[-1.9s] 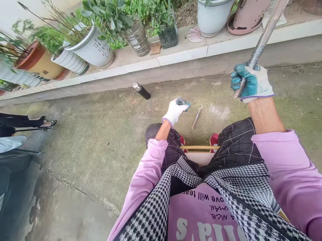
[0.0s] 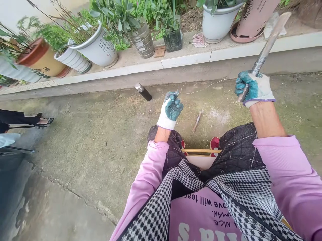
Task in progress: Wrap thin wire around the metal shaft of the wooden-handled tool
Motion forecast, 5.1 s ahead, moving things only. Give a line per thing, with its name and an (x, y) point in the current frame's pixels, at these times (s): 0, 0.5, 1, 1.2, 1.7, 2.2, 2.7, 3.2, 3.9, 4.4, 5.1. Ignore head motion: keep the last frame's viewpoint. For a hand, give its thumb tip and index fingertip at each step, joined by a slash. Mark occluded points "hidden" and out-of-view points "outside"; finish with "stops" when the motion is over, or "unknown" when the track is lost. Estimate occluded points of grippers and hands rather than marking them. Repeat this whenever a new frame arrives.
wooden-handled tool with metal shaft: (262, 58) (204, 78) (222, 73) (226, 72) (232, 71) (232, 72) (251, 62) (277, 61) (297, 61) (296, 58) (297, 22)
thin wire: (206, 87) (194, 99) (197, 97) (199, 97) (202, 96) (209, 104) (206, 89) (217, 94) (215, 92) (217, 94) (218, 106)
left hand: (176, 91)/(175, 94) (191, 94)/(185, 96) (190, 98)/(186, 98) (190, 96)/(184, 97) (188, 96)/(182, 98) (201, 104)/(201, 114) (192, 101)/(186, 102) (191, 110)/(190, 108) (185, 105)/(186, 103) (185, 110)/(185, 107) (202, 117)/(198, 98)
right hand: (233, 76)/(244, 76) (192, 98)/(200, 95) (204, 92)/(216, 90) (208, 93)/(219, 91) (215, 91)/(225, 90) (213, 94)/(223, 90) (227, 79)/(231, 76) (251, 74)/(258, 66) (266, 69)/(276, 62) (266, 66)/(274, 62) (243, 62)/(249, 47)

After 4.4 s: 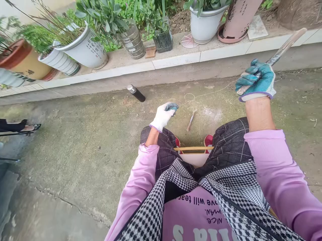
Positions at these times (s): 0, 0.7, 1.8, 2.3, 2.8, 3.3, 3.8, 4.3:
wooden-handled tool with metal shaft: (274, 58) (263, 26) outside (280, 166) (252, 177) (233, 185) (256, 158) (308, 172)
thin wire: (206, 94) (204, 104) (232, 130) (207, 161) (196, 156) (207, 178) (219, 179) (224, 174)
left hand: (177, 110)/(177, 108) (193, 117)/(189, 98) (173, 142)/(170, 133) (185, 134)/(181, 131) (192, 139)/(186, 129) (193, 139)/(192, 132) (208, 162)/(201, 151) (211, 166)/(201, 162)
right hand: (248, 66)/(256, 62) (220, 62)/(228, 49) (316, 115)/outside (222, 186)/(225, 160) unknown

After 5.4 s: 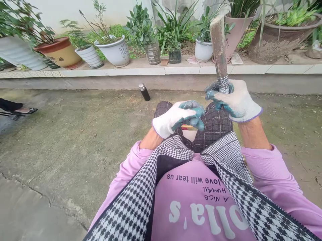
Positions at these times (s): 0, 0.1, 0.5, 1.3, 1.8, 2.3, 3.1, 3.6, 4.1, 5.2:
wooden-handled tool with metal shaft: (222, 74) (238, 71) (213, 89) (242, 84) (248, 78) (219, 91) (259, 85) (247, 84) (221, 102) (259, 91)
thin wire: (207, 107) (208, 101) (196, 94) (202, 97) (205, 109) (206, 120) (214, 114) (212, 117) (204, 97) (211, 103)
left hand: (207, 111)/(200, 114) (206, 104)/(196, 109) (206, 100)/(197, 106) (194, 91)/(189, 95) (198, 95)/(192, 101) (206, 107)/(201, 111) (198, 102)/(195, 98) (206, 114)/(200, 116) (195, 93)/(191, 100) (198, 99)/(190, 103)
right hand: (204, 90)/(214, 92) (212, 86)/(220, 90) (193, 106)/(203, 110) (210, 98)/(217, 102) (223, 93)/(218, 94) (203, 110)/(212, 110) (224, 102)/(234, 105) (216, 100)/(225, 104) (203, 117)/(209, 118) (228, 107)/(231, 108)

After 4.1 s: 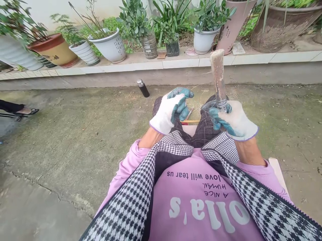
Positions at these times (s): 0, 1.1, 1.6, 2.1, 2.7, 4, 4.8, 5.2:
wooden-handled tool with metal shaft: (220, 95) (260, 81) (236, 84) (263, 72) (231, 86) (241, 73) (228, 85) (232, 77)
thin wire: (202, 90) (209, 96) (207, 105) (210, 108) (209, 109) (213, 108) (206, 109) (209, 103)
left hand: (193, 86)/(189, 94) (196, 93)/(187, 98) (201, 100)/(191, 102) (198, 103)/(191, 102) (200, 108)/(195, 106) (201, 104)/(203, 103) (193, 118)/(193, 114) (198, 116)/(199, 112)
right hand: (201, 111)/(208, 113) (227, 100)/(231, 101) (210, 100)/(217, 99) (223, 92)/(226, 87) (212, 102)/(222, 102) (220, 95)/(222, 93) (213, 103)/(222, 104) (215, 98)/(225, 98)

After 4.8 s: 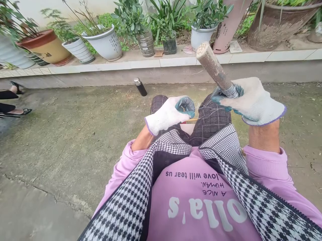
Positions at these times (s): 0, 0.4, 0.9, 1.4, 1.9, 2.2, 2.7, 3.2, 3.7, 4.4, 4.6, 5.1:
wooden-handled tool with metal shaft: (225, 83) (229, 75) (255, 72) (228, 85) (271, 64) (277, 64) (261, 66) (286, 58) (311, 51) (206, 69) (205, 63) (198, 74)
thin wire: (204, 107) (207, 101) (207, 83) (208, 86) (211, 85) (213, 95) (202, 82) (245, 85) (225, 87) (191, 82) (186, 82) (182, 83)
left hand: (191, 116)/(191, 113) (196, 115)/(197, 110) (193, 105)/(196, 88) (194, 108)/(198, 93) (184, 110)/(189, 95) (181, 114)/(182, 106) (189, 101)/(191, 99) (188, 114)/(192, 113) (184, 107)/(186, 105) (183, 91)/(182, 90) (180, 87)/(179, 87) (174, 73)/(174, 85)
right hand: (211, 101)/(219, 102) (213, 96)/(222, 96) (221, 86)/(223, 87) (200, 99)/(205, 100) (229, 80)/(233, 83) (235, 85)/(237, 81) (222, 81)/(228, 85) (315, 1)/outside (262, 57)/(273, 61) (191, 84)/(196, 85) (189, 80)/(192, 80) (184, 88)/(189, 88)

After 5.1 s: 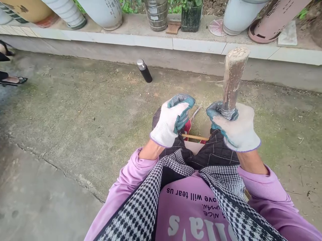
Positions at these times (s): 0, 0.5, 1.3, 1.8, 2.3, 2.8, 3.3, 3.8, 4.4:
wooden-handled tool with metal shaft: (230, 102) (230, 92) (225, 95) (222, 98) (230, 110) (238, 97) (228, 102) (276, 100) (258, 105)
thin wire: (202, 107) (208, 109) (215, 103) (202, 102) (202, 92) (207, 111) (210, 115) (223, 102) (216, 104)
left hand: (195, 95)/(190, 104) (203, 103)/(199, 105) (199, 109)/(192, 110) (199, 104)/(187, 112) (193, 103)/(185, 108) (189, 109)/(196, 109) (196, 118)/(198, 117) (204, 117)/(200, 114) (212, 111)/(208, 118)
right hand: (203, 116)/(210, 116) (205, 110)/(212, 104) unknown

